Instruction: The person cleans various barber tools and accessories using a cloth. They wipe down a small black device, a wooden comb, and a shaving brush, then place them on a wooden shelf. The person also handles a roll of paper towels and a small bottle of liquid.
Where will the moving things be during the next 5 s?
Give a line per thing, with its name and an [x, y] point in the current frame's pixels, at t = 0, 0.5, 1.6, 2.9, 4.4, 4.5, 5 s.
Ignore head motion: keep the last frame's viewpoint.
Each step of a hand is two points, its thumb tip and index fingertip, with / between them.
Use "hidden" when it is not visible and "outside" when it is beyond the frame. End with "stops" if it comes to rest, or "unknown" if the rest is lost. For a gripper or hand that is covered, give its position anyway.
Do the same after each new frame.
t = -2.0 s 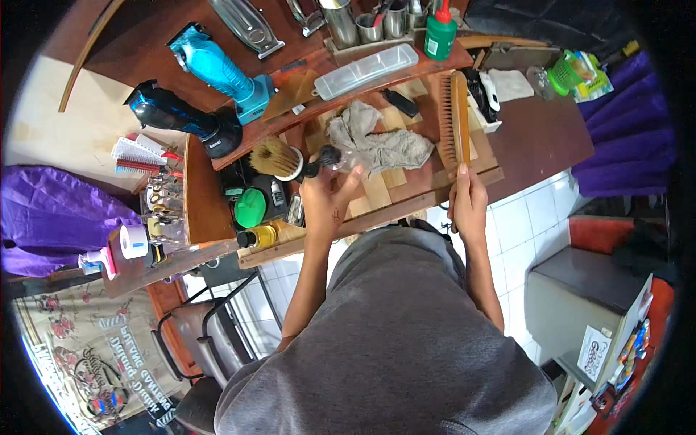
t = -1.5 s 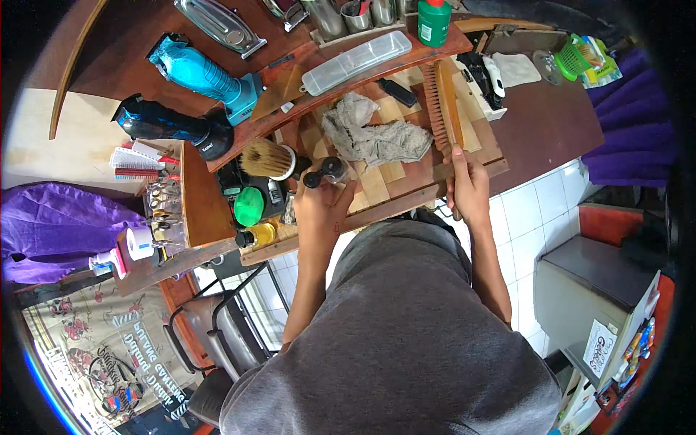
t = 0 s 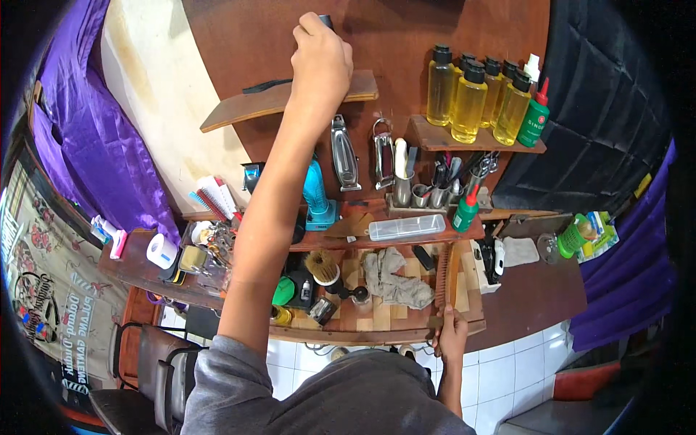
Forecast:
wooden long-handled brush: [447, 286] [479, 282] [436, 291] [429, 276] [255, 111] [213, 113] [340, 80]
bunch of slim silver and black grooming tools: [328, 26] [430, 233] hidden [394, 244] hidden [430, 296] [430, 296]
left hand: [347, 37]/[316, 25] [443, 206]/[450, 184] [408, 235]/[439, 238] [395, 240]/[408, 233] [435, 315]/[436, 295] [363, 258]/[361, 238] [221, 129]/[220, 121]
right hand: [451, 305]/[439, 317] [460, 330]/[471, 297] [447, 336]/[456, 303] [433, 319]/[444, 288] [276, 128]/[275, 99] [224, 119]/[229, 95] [372, 100]/[384, 89]

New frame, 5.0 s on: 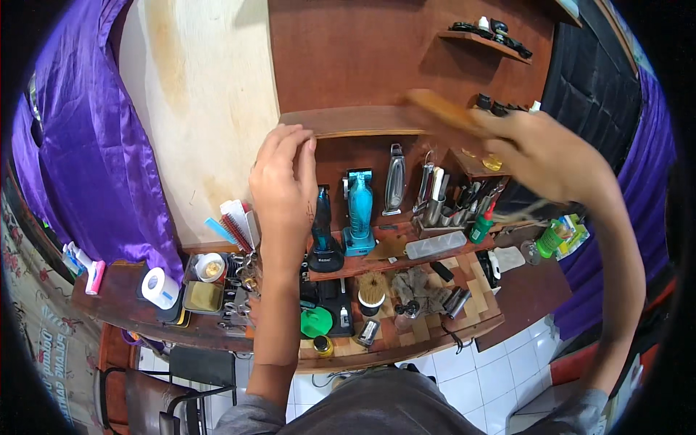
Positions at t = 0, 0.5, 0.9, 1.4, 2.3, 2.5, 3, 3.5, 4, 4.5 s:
wooden long-handled brush: [457, 120] [373, 131] [407, 128] [406, 129] [344, 128] [322, 146] [535, 190] [489, 302] [473, 285] [472, 288]
grey cloth: [415, 288] [415, 288] [415, 288] [415, 288] [415, 288] [415, 288] [415, 288] [415, 288] [421, 288] [456, 268]
left hand: [308, 142]/[303, 133] [281, 154]/[273, 140] [289, 163]/[277, 144] [304, 176]/[283, 151] [301, 191]/[273, 164] [320, 181]/[289, 144] [336, 180]/[314, 157] [432, 293]/[432, 279] [421, 303]/[418, 281] [447, 249]/[442, 247]
right hand: [494, 142]/[485, 132] [427, 143]/[416, 143] [442, 146]/[427, 135] [454, 151]/[435, 122] [368, 149]/[353, 131] [362, 156]/[338, 126] [565, 209]/[561, 177] [485, 330]/[491, 317] [472, 314]/[479, 302] [490, 279]/[491, 270]

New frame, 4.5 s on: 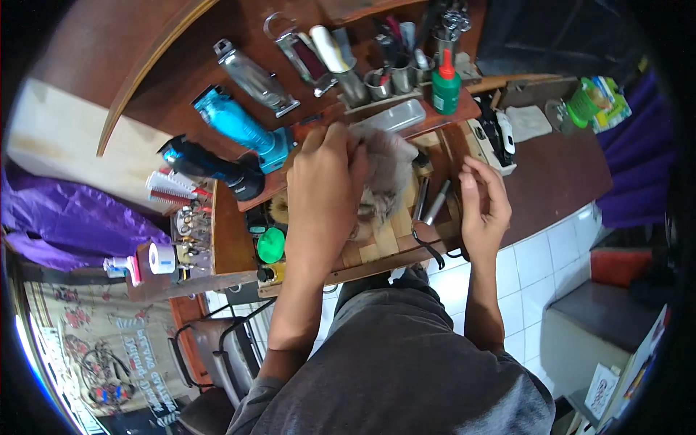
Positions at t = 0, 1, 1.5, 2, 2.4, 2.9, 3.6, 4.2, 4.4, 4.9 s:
grey cloth: [383, 174] [110, 94] [140, 62] [112, 106] [111, 104] [126, 57] [177, 8] [117, 73] [106, 111] [114, 101]
left hand: [358, 148]/[348, 146] [104, 152]/[85, 134] [97, 143]/[92, 116] [88, 133]/[97, 111] [98, 146]/[101, 133] [119, 79]/[130, 72] [198, 0]/[199, 2] [113, 103]/[122, 85] [98, 129]/[107, 108] [107, 108]/[121, 98]
right hand: [466, 178]/[469, 160] [106, 112]/[128, 84] [149, 53]/[181, 37] [114, 122]/[116, 98] [97, 150]/[106, 134] [132, 67]/[145, 61] outside [127, 83]/[136, 77] [107, 118]/[119, 110] [113, 91]/[125, 84]

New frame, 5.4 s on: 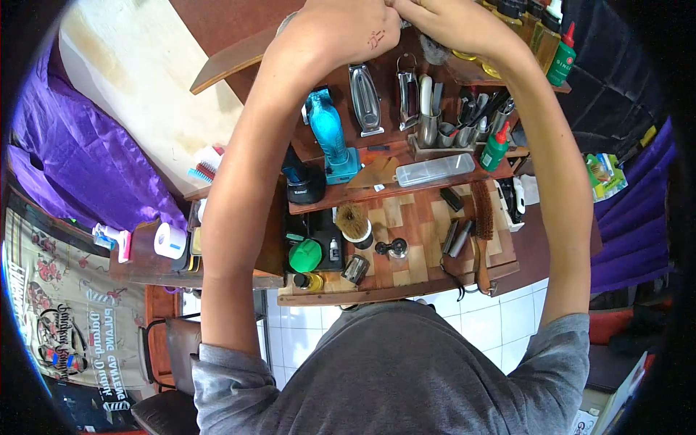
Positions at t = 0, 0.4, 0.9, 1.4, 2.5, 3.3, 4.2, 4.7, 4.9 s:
grey cloth: [413, 33] [348, 32] [213, 69] [311, 26] [218, 49] [407, 20] [230, 49] [348, 6] [421, 40]
left hand: [388, 6]/[361, 21] [338, 19]/[332, 23] [205, 72]/[209, 93] [294, 26]/[284, 32] [197, 74]/[206, 74] [393, 9]/[373, 17] [217, 62]/[229, 56] [333, 12]/[330, 18] [388, 6]/[382, 1]
right hand: outside/[391, 6] [350, 4]/[337, 12] [218, 53]/[238, 58] [315, 12]/[322, 22] [205, 70]/[220, 68] [405, 10]/[395, 5] [230, 56]/[251, 54] [355, 5]/[329, 5] [405, 11]/[397, 6]

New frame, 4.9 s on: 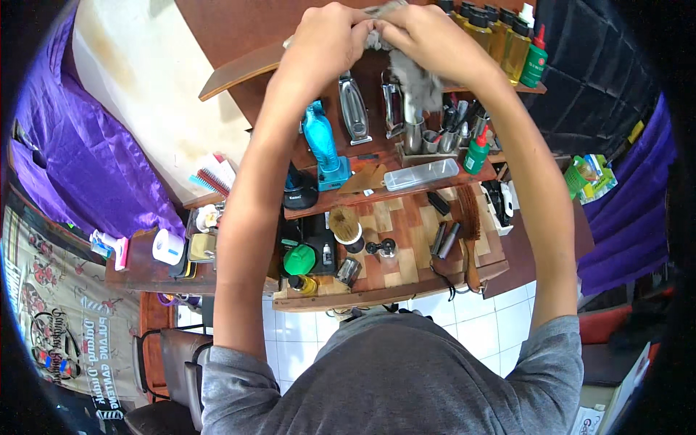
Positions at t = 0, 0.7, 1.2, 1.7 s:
grey cloth: [400, 54] [454, 295] [439, 273] [444, 245]
left hand: [371, 26]/[367, 21] [444, 296]/[450, 269] [433, 271]/[444, 276] [407, 296]/[410, 284]
right hand: [385, 30]/[379, 25] [458, 275]/[457, 268] [446, 272]/[444, 255] [462, 234]/[465, 225]

